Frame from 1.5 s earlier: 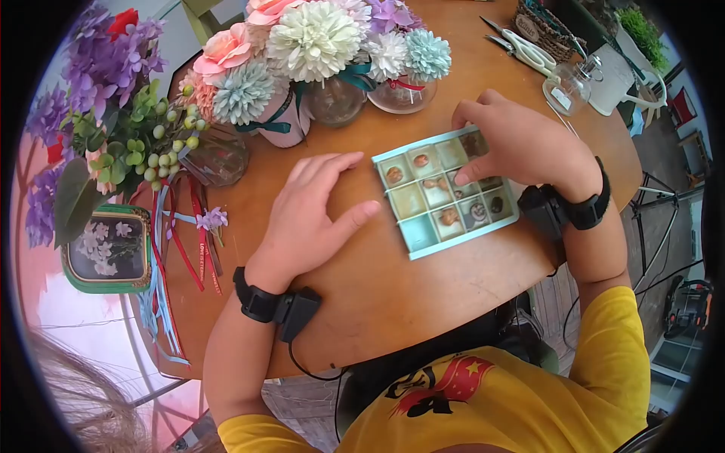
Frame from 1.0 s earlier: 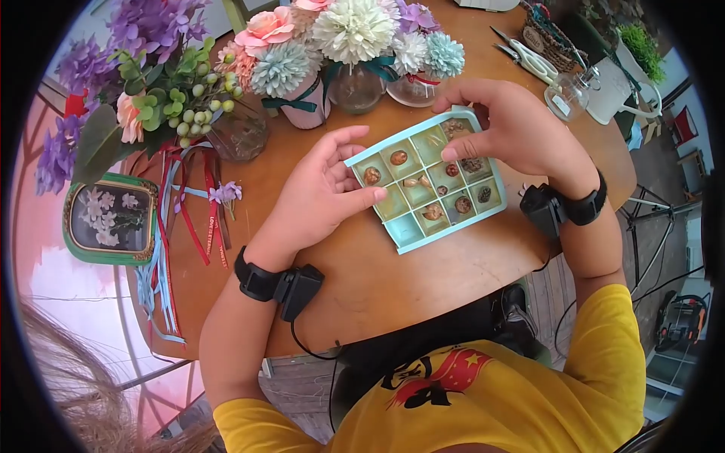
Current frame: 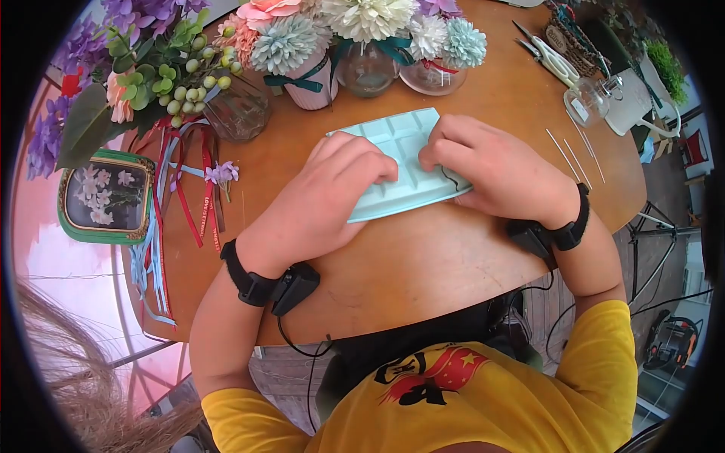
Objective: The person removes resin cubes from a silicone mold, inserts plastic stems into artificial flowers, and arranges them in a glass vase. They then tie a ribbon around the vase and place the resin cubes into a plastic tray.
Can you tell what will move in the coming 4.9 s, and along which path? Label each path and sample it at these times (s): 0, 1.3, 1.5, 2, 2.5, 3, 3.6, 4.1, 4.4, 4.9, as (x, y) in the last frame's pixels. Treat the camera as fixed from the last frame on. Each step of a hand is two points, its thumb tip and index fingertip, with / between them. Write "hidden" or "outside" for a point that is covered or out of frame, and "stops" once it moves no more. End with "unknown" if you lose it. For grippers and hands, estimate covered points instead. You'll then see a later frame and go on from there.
left hand: (368, 209)/(387, 182) (370, 218)/(391, 198) (372, 220)/(394, 199) (376, 218)/(392, 200) (385, 220)/(393, 203) (388, 219)/(391, 202) (390, 213)/(393, 191) (383, 215)/(393, 192) (385, 215)/(399, 193) (380, 220)/(392, 193)
right hand: (453, 187)/(435, 164) (464, 196)/(444, 184) (465, 198)/(442, 181) (460, 196)/(433, 175) (457, 201)/(433, 178) (455, 200)/(431, 178) (452, 194)/(439, 179) (453, 195)/(449, 184) (453, 195)/(452, 186) (454, 190)/(436, 173)

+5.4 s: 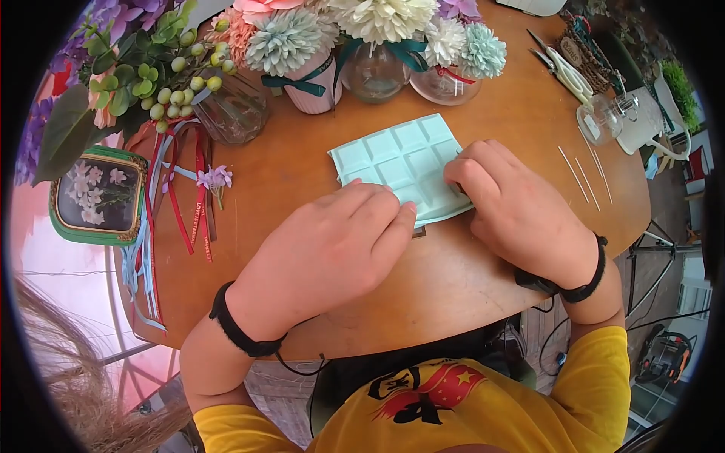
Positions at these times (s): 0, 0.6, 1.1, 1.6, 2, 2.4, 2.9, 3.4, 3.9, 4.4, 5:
mint green silicone mold: (403, 173) (405, 173) (408, 175) (408, 192) (406, 201) (407, 197) (407, 195) (408, 189) (405, 194) (415, 192) (414, 182)
left hand: (377, 237)/(402, 209) (374, 239)/(399, 212) (368, 237)/(401, 206) (383, 244)/(394, 224) (380, 243)/(392, 220) (376, 242)/(391, 226) (368, 240)/(396, 217) (374, 232)/(407, 220) stops
right hand: (475, 201)/(462, 180) (493, 206)/(466, 186) (495, 207)/(469, 182) (492, 212)/(474, 198) (487, 221)/(475, 207) (484, 217)/(459, 201) (475, 221)/(447, 208) (478, 214)/(455, 203) (470, 209)/(448, 200) (481, 211)/(456, 198) (468, 214)/(458, 192)

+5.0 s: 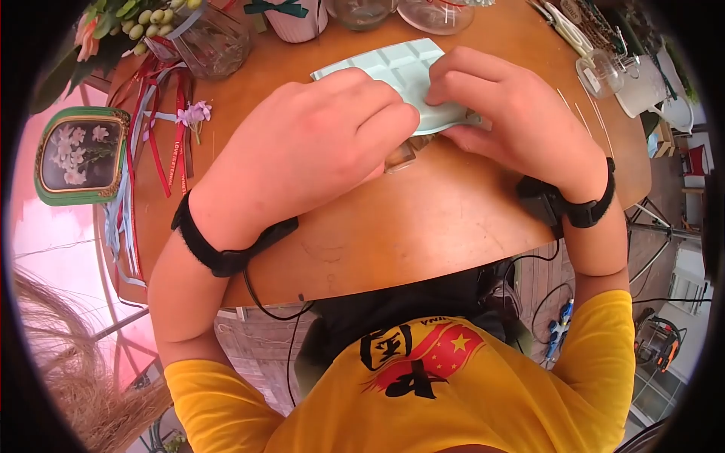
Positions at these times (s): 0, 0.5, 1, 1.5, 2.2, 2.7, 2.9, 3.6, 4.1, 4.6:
mint green silicone mold: (399, 88) (407, 87) (409, 83) (400, 75) (396, 65) (398, 83) (400, 85) (389, 44) (396, 52) (397, 68)
left hand: (365, 144)/(390, 122) (353, 136)/(401, 109) (347, 118)/(400, 86) (342, 97)/(376, 57) (341, 75)/(362, 46) (346, 97)/(374, 68) (349, 98)/(377, 69) (338, 71)/(338, 31) (337, 72)/(347, 42) (328, 82)/(347, 56)
right hand: (461, 129)/(449, 101) (465, 121)/(445, 94) (466, 104)/(443, 76) (475, 89)/(445, 51) (452, 75)/(419, 40) (457, 83)/(420, 65) (454, 86)/(419, 64) (428, 55)/(419, 31) (429, 73)/(421, 34) (438, 74)/(427, 49)

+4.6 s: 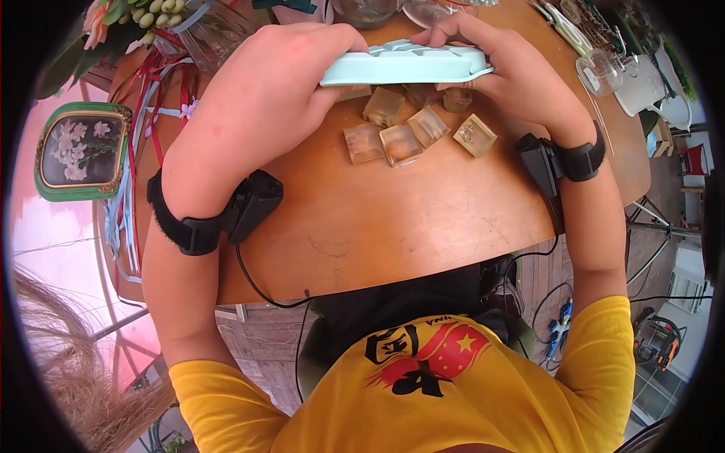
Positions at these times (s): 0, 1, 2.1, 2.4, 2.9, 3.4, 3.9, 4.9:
mint green silicone mold: (406, 63) (400, 56) (393, 39) (405, 60) (405, 73) (400, 57) (403, 57) (407, 52)
left hand: (338, 75)/(358, 50) (344, 74)/(355, 34) (365, 62)/(366, 45) (357, 72)/(365, 49) (339, 81)/(366, 49) (344, 67)/(367, 41) (338, 63)/(370, 32) (312, 59)/(366, 22)
right hand: (445, 70)/(435, 46) (440, 63)/(429, 40) (427, 55)/(413, 25) (433, 60)/(414, 45) (435, 61)/(426, 57) (434, 51)/(425, 49) (434, 48)/(428, 43) (437, 43)/(436, 27)

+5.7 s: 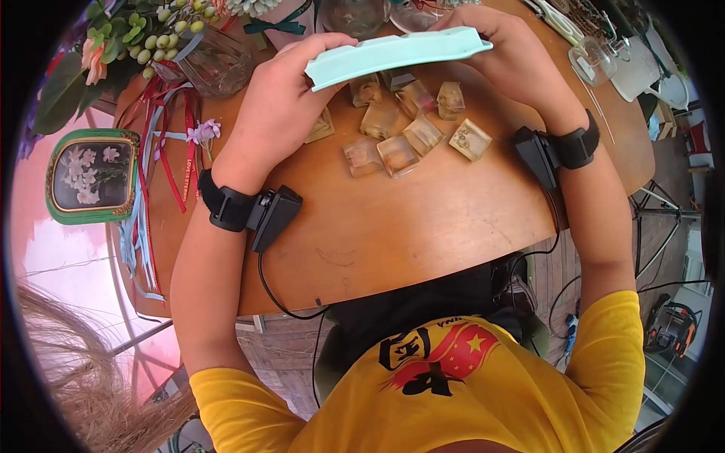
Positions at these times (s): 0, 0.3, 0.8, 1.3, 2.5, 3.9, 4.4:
mint green silicone mold: (397, 53) (403, 67) (403, 67) (400, 70) (396, 53) (417, 35) (508, 76)
left hand: (344, 75)/(352, 43) (342, 82)/(362, 49) (333, 80)/(362, 47) (319, 81)/(360, 44) (358, 77)/(356, 53) (370, 71)/(359, 50) (422, 152)/(401, 38)
right hand: (447, 54)/(437, 35) (449, 53)/(452, 52) (450, 52)/(452, 48) (447, 51)/(449, 46) (442, 59)/(444, 34) (492, 40)/outside outside/(548, 3)

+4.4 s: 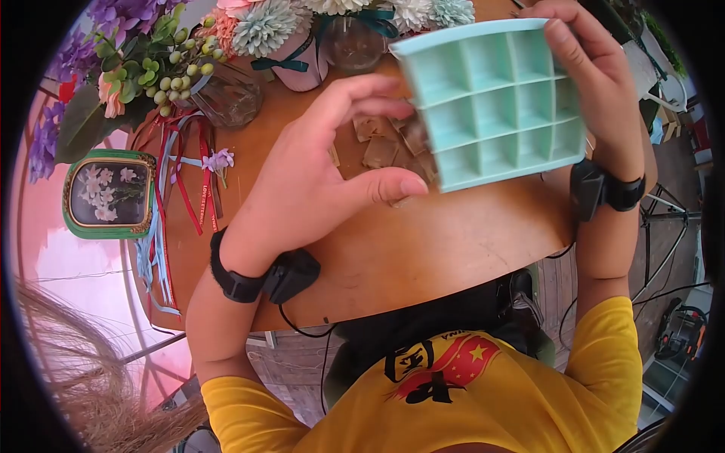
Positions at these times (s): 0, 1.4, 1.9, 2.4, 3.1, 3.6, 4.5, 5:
mint green silicone mold: (496, 106) (514, 80) stops
left hand: (413, 188)/(392, 81) (331, 126)/(340, 96) (336, 123)/(358, 104) (360, 141)/(368, 104) (361, 132)/(367, 115) (353, 122)/(357, 108) (357, 132)/(359, 106) (372, 173)/(380, 143)
right hand: (538, 18)/(532, 28) (536, 39)/(539, 41) (456, 107)/(430, 81) (457, 107)/(433, 75) (451, 121)/(431, 90) (444, 129)/(432, 99) (451, 166)/(429, 132) (473, 181)/(448, 144)

